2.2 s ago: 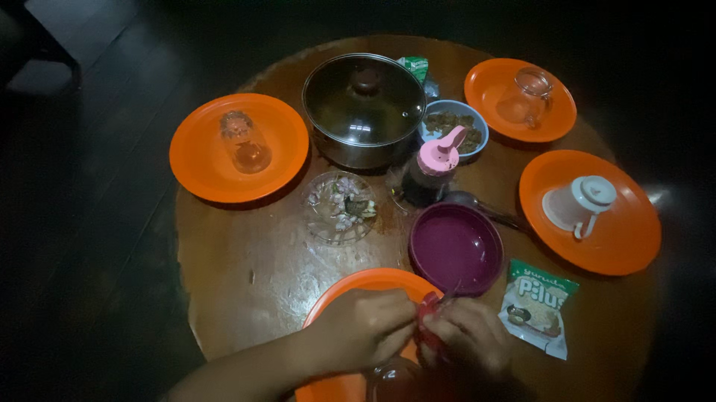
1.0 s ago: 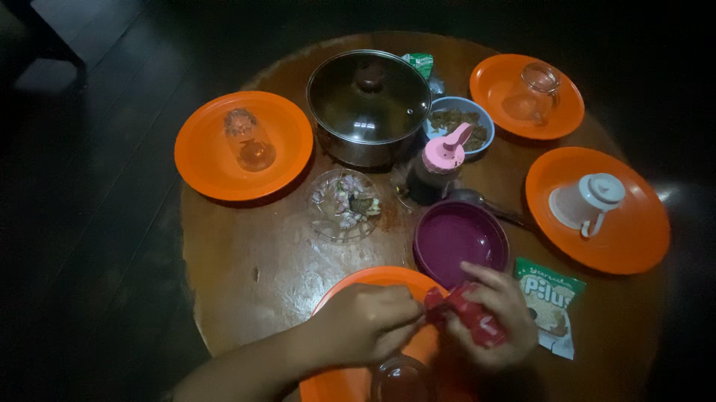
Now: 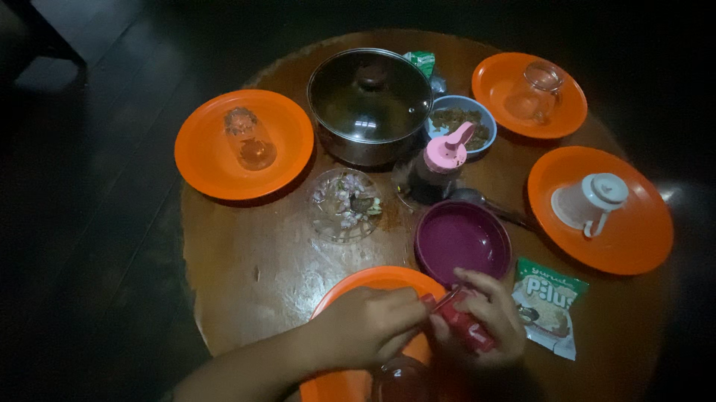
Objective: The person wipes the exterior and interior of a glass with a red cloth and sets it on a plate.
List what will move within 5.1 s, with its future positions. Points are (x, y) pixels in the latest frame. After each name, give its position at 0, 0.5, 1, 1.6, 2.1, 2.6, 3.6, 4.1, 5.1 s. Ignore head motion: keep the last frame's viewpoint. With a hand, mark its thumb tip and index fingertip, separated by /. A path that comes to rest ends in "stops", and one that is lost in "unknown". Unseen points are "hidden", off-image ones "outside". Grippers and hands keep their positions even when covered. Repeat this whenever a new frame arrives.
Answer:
red cloth with white stripes: (462, 320) (473, 320) (459, 320) (452, 316) (478, 314) (457, 322) (458, 319) (483, 313) (485, 313)
left hand: (416, 332)/(432, 309) (417, 340)/(426, 324) (414, 335)/(415, 325) (414, 337)/(413, 327) (417, 339)/(415, 331) (413, 336)/(417, 324) (411, 338)/(413, 328) (419, 336)/(416, 329) (419, 341)/(419, 330)
right hand: (434, 319)/(458, 301) (457, 319)/(469, 306) (432, 316)/(454, 300) (427, 325)/(448, 307) (455, 310)/(473, 290) (431, 328)/(451, 308) (432, 325)/(455, 305) (460, 311)/(476, 290) (463, 312)/(477, 291)

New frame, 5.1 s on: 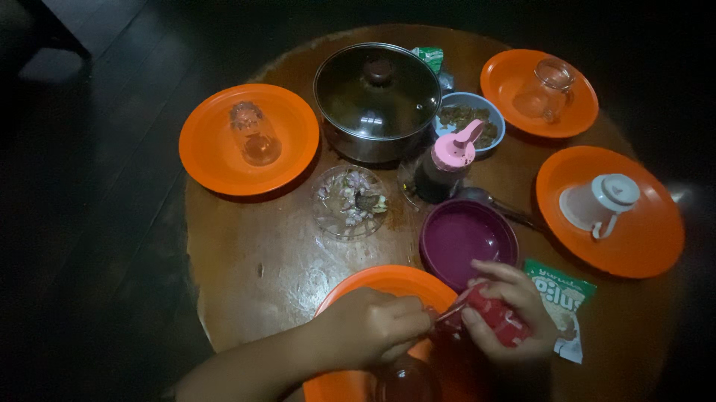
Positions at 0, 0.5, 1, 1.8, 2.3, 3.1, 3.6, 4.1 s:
red cloth with white stripes: (490, 314) (463, 320) (483, 320) (486, 326) (467, 322) (484, 317) (467, 323) (482, 321)
left hand: (423, 341)/(423, 330) (420, 339)/(420, 328) (425, 337)/(428, 326) (420, 328)/(423, 330) (425, 328)/(428, 323) (420, 336)/(437, 319) (416, 332)/(416, 327) (418, 332)/(425, 327)
right hand: (467, 312)/(482, 291) (450, 323)/(456, 297) (462, 322)/(485, 305) (464, 328)/(484, 306) (439, 318)/(455, 302) (462, 314)/(480, 291) (458, 297)/(457, 266) (455, 311)/(472, 291)

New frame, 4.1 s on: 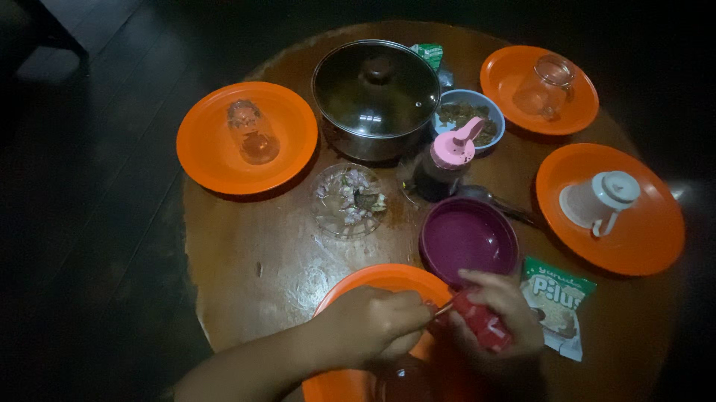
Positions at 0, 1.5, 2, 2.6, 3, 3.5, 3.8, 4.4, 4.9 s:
red cloth with white stripes: (480, 318) (459, 321) (450, 327) (457, 330) (463, 328) (457, 330) (462, 329) (456, 330) (473, 327)
left hand: (415, 330)/(423, 325) (414, 328)/(431, 309) (412, 330)/(426, 315) (409, 337)/(422, 324) (416, 343)/(409, 333) (415, 341)/(411, 332) (419, 346)/(418, 332) (399, 333)/(413, 324) (402, 338)/(416, 328)
right hand: (453, 309)/(470, 289) (433, 319)/(460, 296) (428, 325)/(449, 303) (438, 329)/(461, 311) (442, 328)/(463, 307) (438, 331)/(459, 308) (440, 328)/(465, 309) (431, 325)/(455, 303) (445, 320)/(471, 302)

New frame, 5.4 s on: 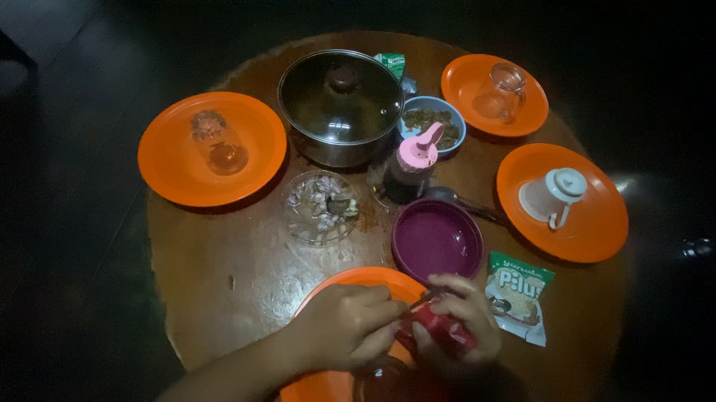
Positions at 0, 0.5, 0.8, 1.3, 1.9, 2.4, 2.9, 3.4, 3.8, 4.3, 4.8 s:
red cloth with white stripes: (439, 326) (436, 324) (437, 320) (457, 321) (451, 317) (439, 315) (436, 322) (432, 327) (421, 329) (419, 328) (428, 328)
metal spoon: (411, 308) (406, 298) (406, 288) (413, 313) (224, 167) (198, 188) (204, 179) (203, 186) (217, 174) stops
metal spoon: (462, 202) (462, 202) (462, 202) (462, 202) (462, 202) (462, 202) (462, 202) (462, 202) (462, 202) (462, 202) (485, 209)
left hand: (387, 331)/(402, 316) (402, 311)/(393, 310) (393, 302)/(401, 286) (398, 335)/(413, 312) (237, 182)/(230, 172) (189, 186)/(164, 174) (193, 183)/(189, 181) (198, 185)/(197, 185) (217, 172)/(211, 169) (460, 214)/(463, 196) (476, 196)/(470, 193)
right hand: (416, 323)/(435, 302) (429, 334)/(454, 320) (417, 314)/(440, 296) (435, 322)/(464, 295) (435, 314)/(458, 296) (424, 311)/(444, 293) (423, 319)/(436, 299) (415, 328)/(435, 303) (405, 340)/(416, 310) (408, 339)/(413, 312) (415, 339)/(420, 310)

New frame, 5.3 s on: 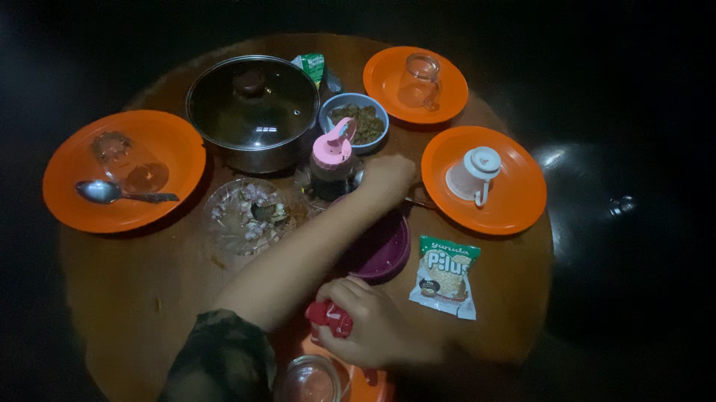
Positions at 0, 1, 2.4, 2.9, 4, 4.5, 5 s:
red cloth with white stripes: (330, 318) hidden (336, 310) (353, 305) (337, 317) stops
metal spoon: (411, 199) (384, 204) (310, 312) (308, 316) hidden hidden hidden
left hand: (407, 181)/(402, 180) (373, 251)/(388, 235) (303, 329)/(297, 323) (301, 336)/(308, 320) (305, 318)/(307, 308) (299, 336)/(301, 323) (302, 325)/(294, 320)
right hand: (317, 331)/(321, 303) (331, 337)/(326, 318) (325, 307)/(336, 277) (342, 295)/(357, 273) (329, 314)/(342, 271) (330, 316)/(335, 276) (319, 320)/(335, 277)

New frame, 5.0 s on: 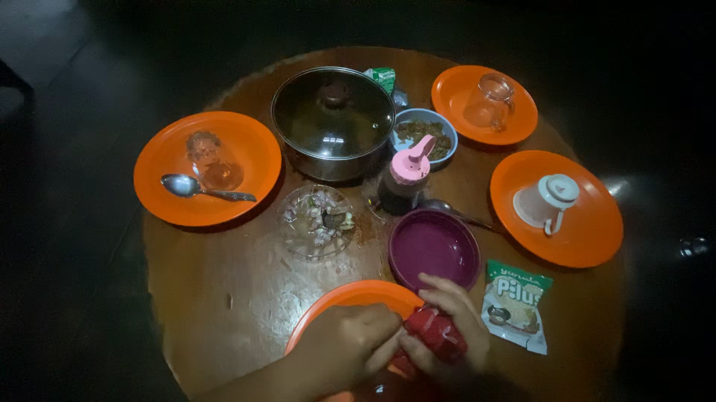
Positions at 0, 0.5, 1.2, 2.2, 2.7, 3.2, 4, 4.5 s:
red cloth with white stripes: (433, 334) (445, 329) (442, 330) (435, 337) (451, 332) (427, 339) (438, 335) (452, 329)
left hand: (397, 341)/(389, 335) (386, 345)/(388, 337) (385, 344)/(392, 334) (382, 353)/(386, 342) (382, 359)/(383, 351) (386, 348)/(380, 345) (389, 349)/(382, 345) (392, 348)/(383, 346)
right hand: (408, 337)/(427, 294) (422, 324)/(445, 287) (421, 320)/(438, 303) (411, 335)/(430, 316) (426, 322)/(448, 299) (403, 338)/(424, 317) (417, 329)/(435, 306) (432, 318)/(449, 300)

